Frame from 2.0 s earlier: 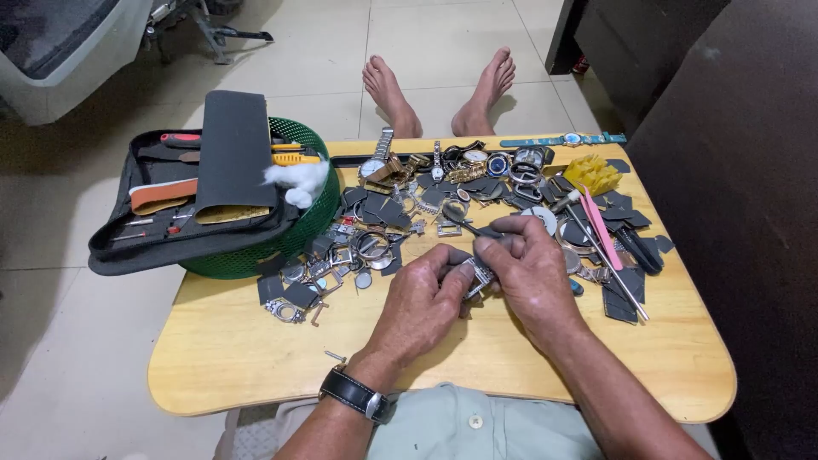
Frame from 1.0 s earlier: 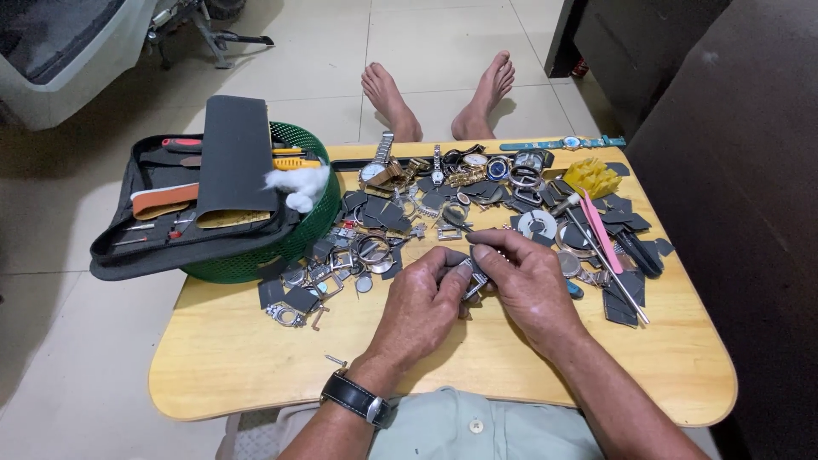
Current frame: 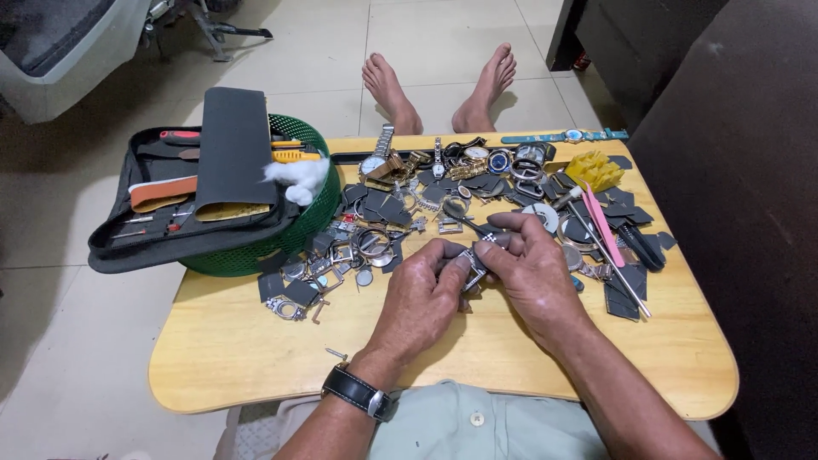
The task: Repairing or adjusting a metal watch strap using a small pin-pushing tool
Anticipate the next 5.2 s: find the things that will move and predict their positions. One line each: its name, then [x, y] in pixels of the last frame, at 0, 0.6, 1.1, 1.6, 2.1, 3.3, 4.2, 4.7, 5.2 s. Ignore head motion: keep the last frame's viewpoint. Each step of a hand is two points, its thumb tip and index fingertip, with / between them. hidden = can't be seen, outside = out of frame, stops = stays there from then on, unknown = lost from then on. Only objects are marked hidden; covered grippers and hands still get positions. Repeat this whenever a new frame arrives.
left hand: [459, 263]/[470, 261] [454, 257]/[465, 255] [465, 262]/[475, 262] [458, 257]/[469, 256] [454, 259]/[466, 259] [464, 265]/[470, 263] [476, 270]/[475, 274] [469, 271]/[478, 278] [474, 272]/[480, 283]

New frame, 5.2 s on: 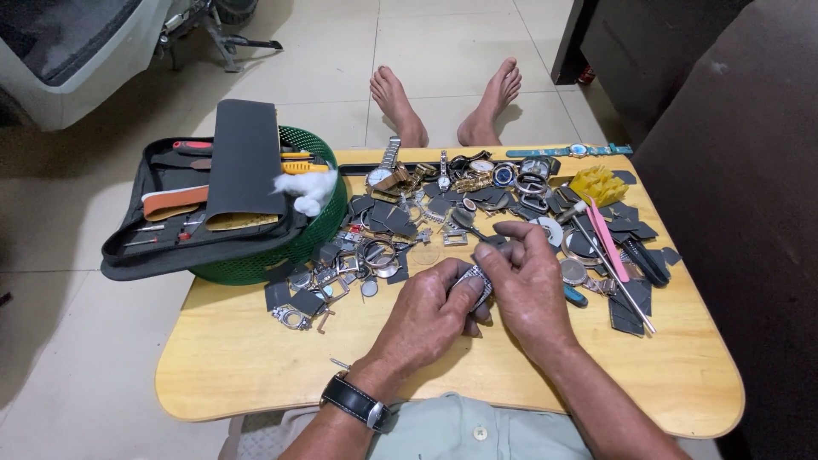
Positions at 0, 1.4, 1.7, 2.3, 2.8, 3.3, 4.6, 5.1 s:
right hand: [478, 250]/[495, 227] [470, 257]/[484, 235] stops

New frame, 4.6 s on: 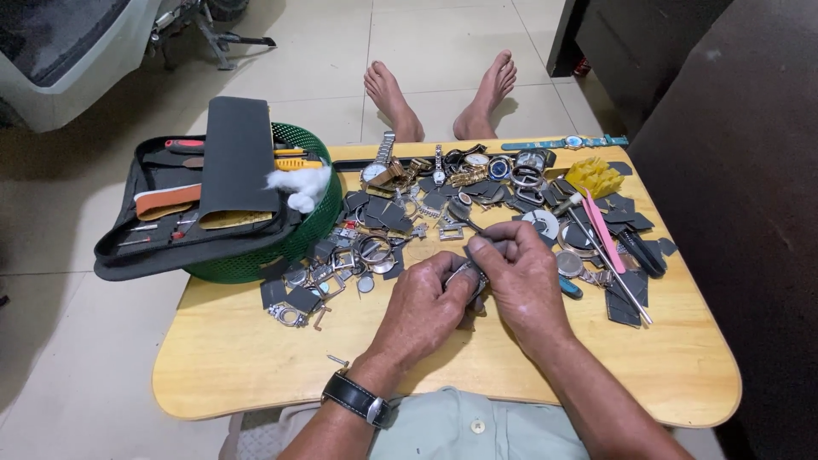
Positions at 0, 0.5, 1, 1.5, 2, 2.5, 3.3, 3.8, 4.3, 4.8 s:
left hand: [469, 280]/[478, 286] [466, 273]/[474, 289] [468, 277]/[478, 287] [466, 275]/[479, 280] [465, 275]/[478, 283] [464, 274]/[477, 286] [464, 272]/[477, 274] [464, 275]/[478, 277] [451, 263]/[464, 259] [450, 265]/[462, 263]

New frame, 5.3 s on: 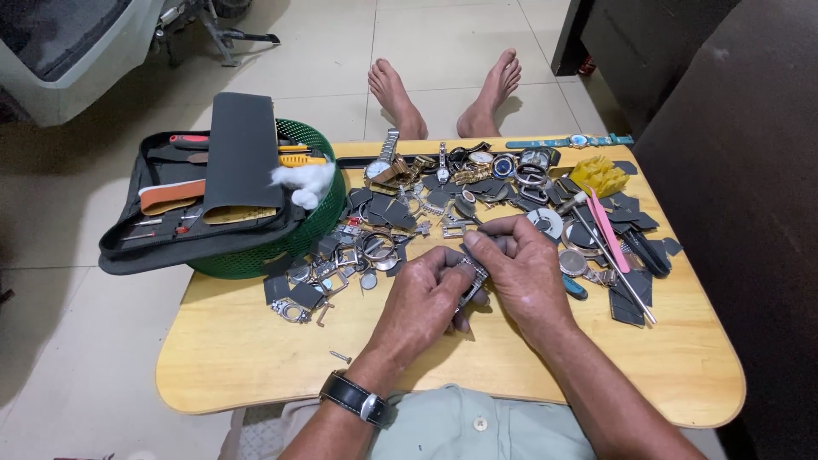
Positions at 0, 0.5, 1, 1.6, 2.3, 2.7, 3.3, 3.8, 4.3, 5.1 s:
left hand: [468, 273]/[475, 276] [468, 275]/[475, 278] [469, 278]/[476, 278] [468, 277]/[475, 279] [452, 260]/[469, 272] [448, 257]/[467, 266] [448, 257]/[465, 267] [458, 266]/[475, 277] [448, 258]/[466, 264] [467, 277]/[477, 265]

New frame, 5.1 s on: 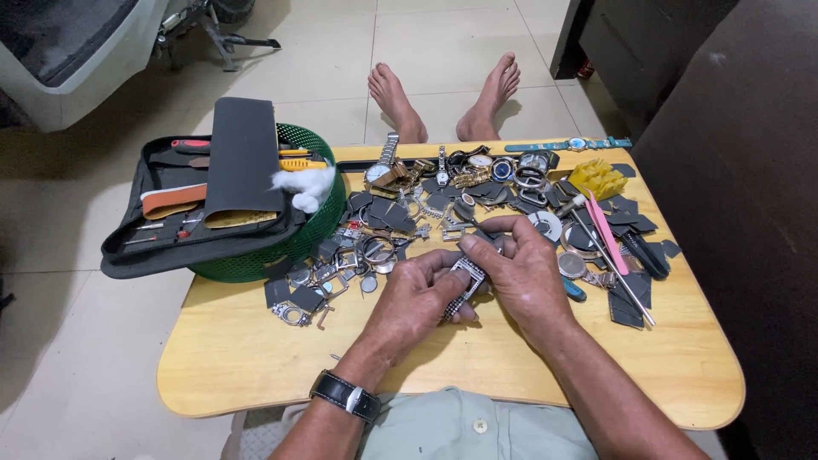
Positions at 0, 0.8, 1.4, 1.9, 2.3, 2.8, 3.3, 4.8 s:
left hand: [462, 278]/[473, 267] [458, 268]/[469, 258] [463, 277]/[468, 280] [463, 268]/[466, 275] [447, 259]/[462, 269] [447, 260]/[462, 271] [443, 259]/[460, 271] [457, 266]/[467, 264]

